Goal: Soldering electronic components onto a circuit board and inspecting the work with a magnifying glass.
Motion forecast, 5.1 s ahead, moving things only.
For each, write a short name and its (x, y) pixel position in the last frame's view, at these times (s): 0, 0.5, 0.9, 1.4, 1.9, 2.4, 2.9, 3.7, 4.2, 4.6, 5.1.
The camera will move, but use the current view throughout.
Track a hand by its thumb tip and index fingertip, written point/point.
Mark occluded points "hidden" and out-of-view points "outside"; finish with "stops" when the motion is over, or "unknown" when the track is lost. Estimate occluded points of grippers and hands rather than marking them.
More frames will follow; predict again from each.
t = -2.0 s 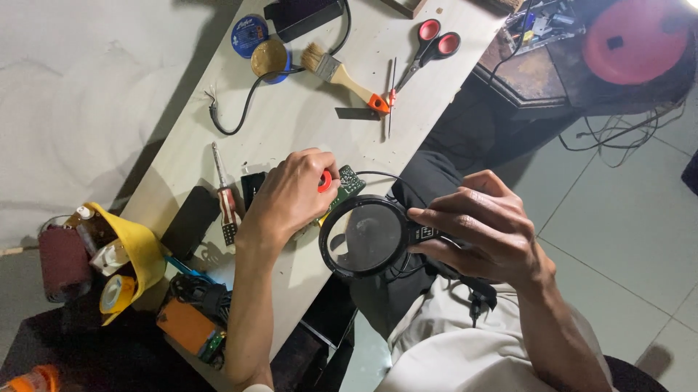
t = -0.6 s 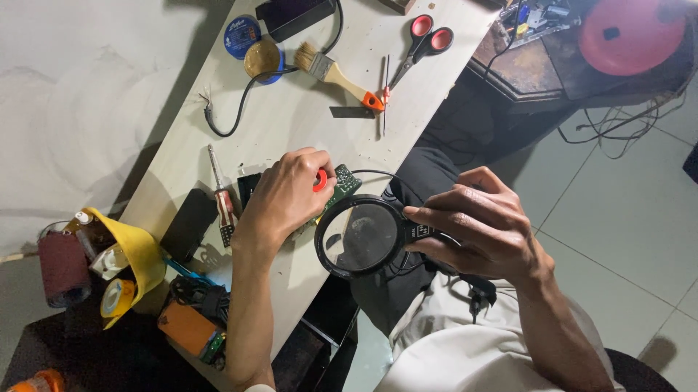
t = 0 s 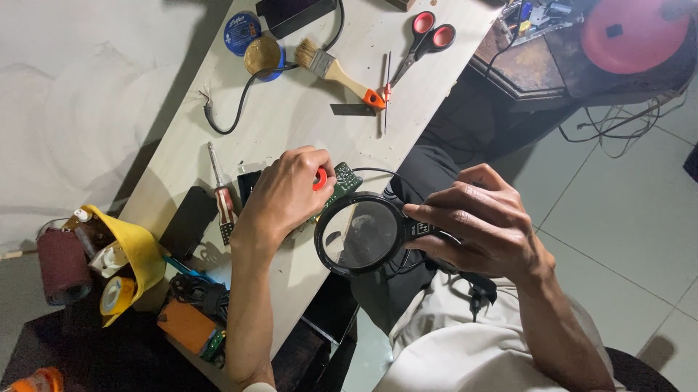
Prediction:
black magnifying glass: (372, 232) (372, 233) (373, 232) (374, 233) (371, 233) (378, 232) (383, 243) (383, 237) stops
red spool of solder wire: (318, 177) (320, 178) (319, 178) (319, 176) (311, 172) (305, 152) (298, 157) stops
green circuit board: (339, 186) (339, 186) (339, 186) (339, 186) (339, 186) (339, 186) (332, 194) (318, 199) (306, 210) stops
left hand: (328, 181)/(331, 182) (327, 181)/(333, 180) (328, 181)/(332, 183) (328, 179)/(332, 181) (322, 175)/(322, 176) (312, 156)/(311, 154) (351, 202)/(316, 163) (342, 198)/(314, 180) (342, 203)/(314, 187) stops
right hand: (410, 238)/(408, 218) (410, 237)/(408, 216) (410, 237)/(408, 217) (414, 238)/(410, 217) (408, 239)/(406, 218) (414, 238)/(413, 218) (423, 250)/(422, 227) (422, 242)/(420, 222) (418, 245)/(418, 223) (415, 246)/(415, 225) (419, 241)/(419, 220)

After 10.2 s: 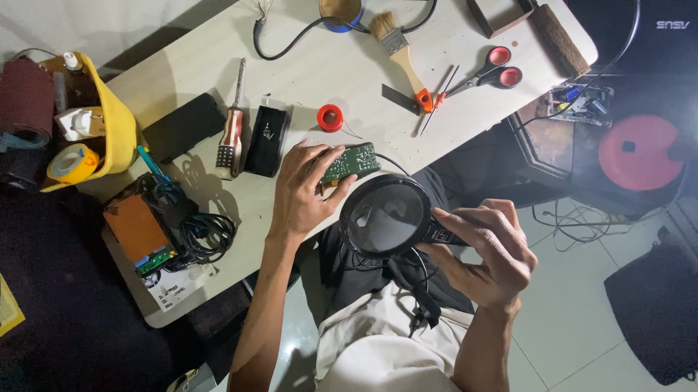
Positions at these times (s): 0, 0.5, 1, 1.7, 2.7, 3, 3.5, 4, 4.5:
black magnifying glass: (396, 218) (394, 218) (396, 219) (471, 49) (466, 54) stops
red spool of solder wire: (329, 118) (329, 118) (329, 118) (329, 118) (323, 109) (316, 109) (309, 111) (314, 131) (317, 133)
orange soldering iron: hidden hidden hidden outside outside outside outside outside (650, 56)
left hand: (355, 175)/(344, 146) (355, 176)/(342, 144) (356, 177)/(339, 144) (321, 135)/(317, 108) (335, 121)/(340, 101) (337, 112)/(337, 111) (327, 108)/(328, 111) (339, 140)/(325, 148) (345, 149)/(334, 152)
right hand: (427, 240)/(440, 221) (423, 241)/(436, 222) (427, 241)/(440, 220) (477, 82)/(491, 62) (549, 117)/(555, 109) (562, 130)/(566, 123) (562, 124)/(573, 112) outside (600, 37)/(593, 37)

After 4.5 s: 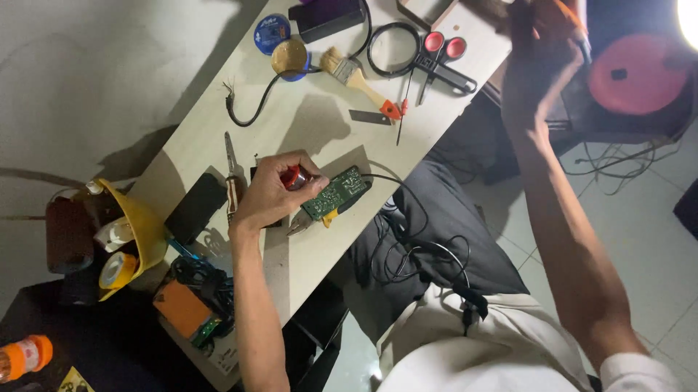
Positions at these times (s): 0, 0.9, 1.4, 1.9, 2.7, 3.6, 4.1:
red spool of solder wire: (294, 177) (320, 169) (326, 173) stops
orange soldering iron: (551, 9) (448, 228) (443, 226) (439, 226) stops
left hand: (325, 182)/(316, 188) (338, 177)/(337, 180) (346, 181)/(344, 183) stops
right hand: outside (435, 235)/(451, 222) (428, 230)/(440, 220) stops

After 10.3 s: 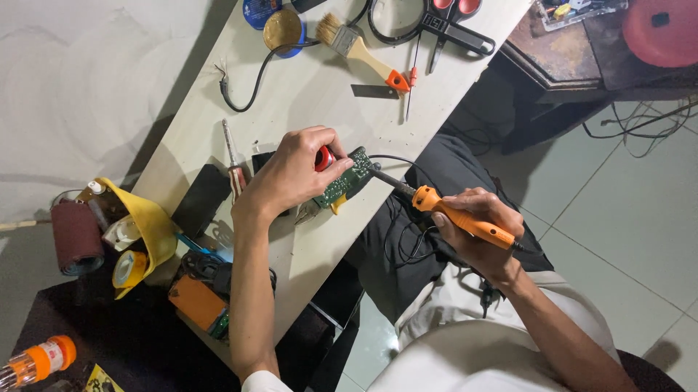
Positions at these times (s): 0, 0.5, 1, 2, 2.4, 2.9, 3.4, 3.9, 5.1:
red spool of solder wire: (324, 158) (323, 158) (315, 146) (318, 159) (322, 162) stops
left hand: (345, 164)/(342, 165) (343, 164)/(341, 164) (333, 150)/(329, 148) (339, 163)/(338, 166) (342, 166)/(340, 169) stops

